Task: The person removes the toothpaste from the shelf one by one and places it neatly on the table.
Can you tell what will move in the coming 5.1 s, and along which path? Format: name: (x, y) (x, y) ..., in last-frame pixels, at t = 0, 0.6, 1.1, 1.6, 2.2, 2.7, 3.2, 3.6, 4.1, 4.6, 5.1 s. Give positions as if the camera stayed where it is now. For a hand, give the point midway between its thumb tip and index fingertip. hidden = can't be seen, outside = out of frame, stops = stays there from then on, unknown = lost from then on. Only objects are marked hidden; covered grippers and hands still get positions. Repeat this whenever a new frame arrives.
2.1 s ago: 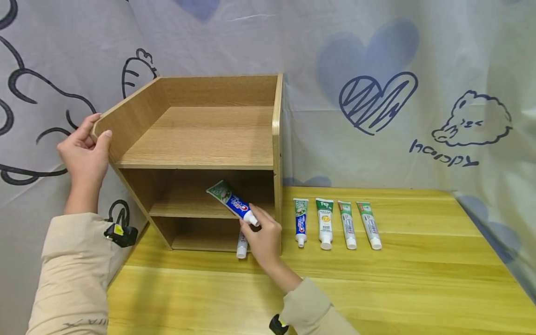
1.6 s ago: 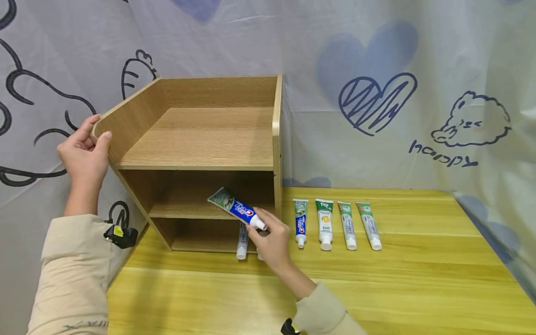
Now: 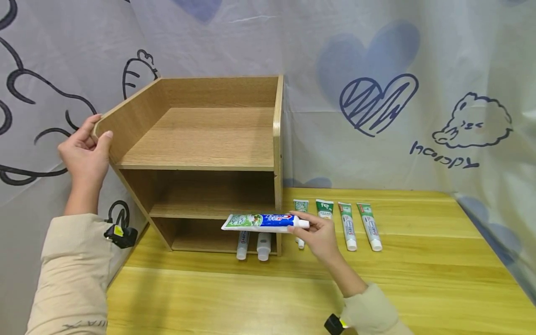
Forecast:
large blue and green Crest toothpaste tube: (265, 222) (278, 231) (287, 241) (299, 246) (317, 244) (338, 239) (366, 230) (390, 228) (402, 225) (403, 222) (402, 220)
right hand: (288, 218) (300, 222) (307, 230) (315, 235) (331, 234) (352, 233) (379, 228) (400, 228) (409, 226) (408, 222) (406, 220)

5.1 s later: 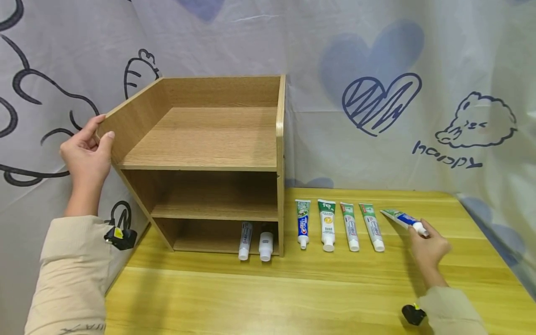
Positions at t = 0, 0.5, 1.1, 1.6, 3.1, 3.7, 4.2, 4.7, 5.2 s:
right hand: (409, 220) (406, 226) (395, 235) (395, 235) (368, 227) (346, 234) (329, 239) (313, 243) (296, 246)

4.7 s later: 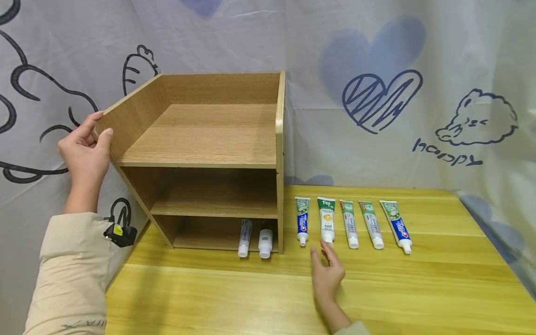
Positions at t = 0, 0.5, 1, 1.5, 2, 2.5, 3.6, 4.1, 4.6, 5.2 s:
maroon and white toothpaste tube: (266, 237) (266, 237) (266, 237) (266, 237) (266, 237) (266, 238) (269, 244) stops
right hand: (313, 240) (295, 244) (275, 248) (265, 248) (264, 247) (264, 246) (270, 254) (269, 249) (271, 254) (274, 256)

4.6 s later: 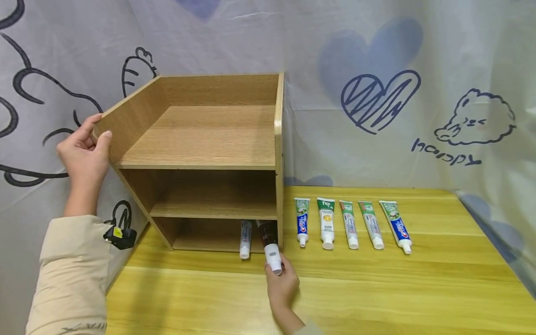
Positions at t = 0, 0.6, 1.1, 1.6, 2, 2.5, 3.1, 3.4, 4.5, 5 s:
maroon and white toothpaste tube: (271, 247) (271, 248) (271, 251) (274, 253) (274, 249) (273, 251) (280, 250) (287, 249) (320, 251) (342, 248)
right hand: (271, 255) (274, 257) (277, 259) (285, 261) (292, 256) (295, 253) (306, 250) (313, 248) (347, 249) (369, 249)

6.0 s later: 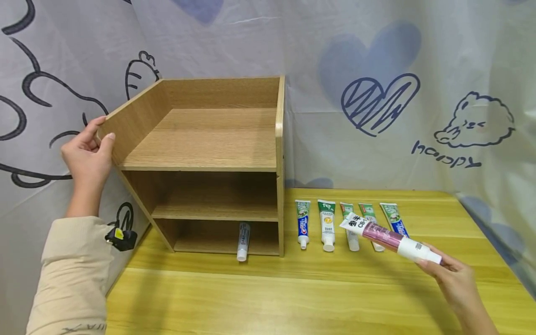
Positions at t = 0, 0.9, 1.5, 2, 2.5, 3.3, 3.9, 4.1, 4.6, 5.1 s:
maroon and white toothpaste tube: (389, 239) (419, 233) (435, 232) (439, 233) (434, 230) (428, 227) stops
right hand: (414, 249) (440, 250) (450, 248) (450, 244) unknown

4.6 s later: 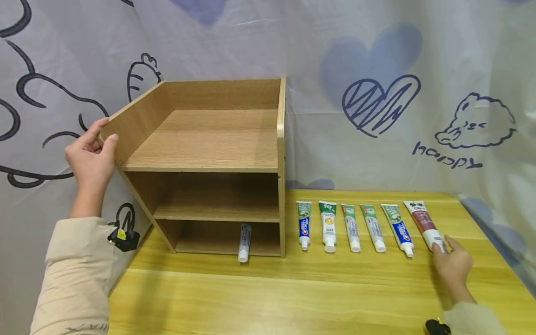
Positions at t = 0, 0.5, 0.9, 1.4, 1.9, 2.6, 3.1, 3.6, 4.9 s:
right hand: (431, 237) (416, 232) (404, 232) (385, 233) (362, 239) (336, 246) (319, 249) (300, 252) (252, 252)

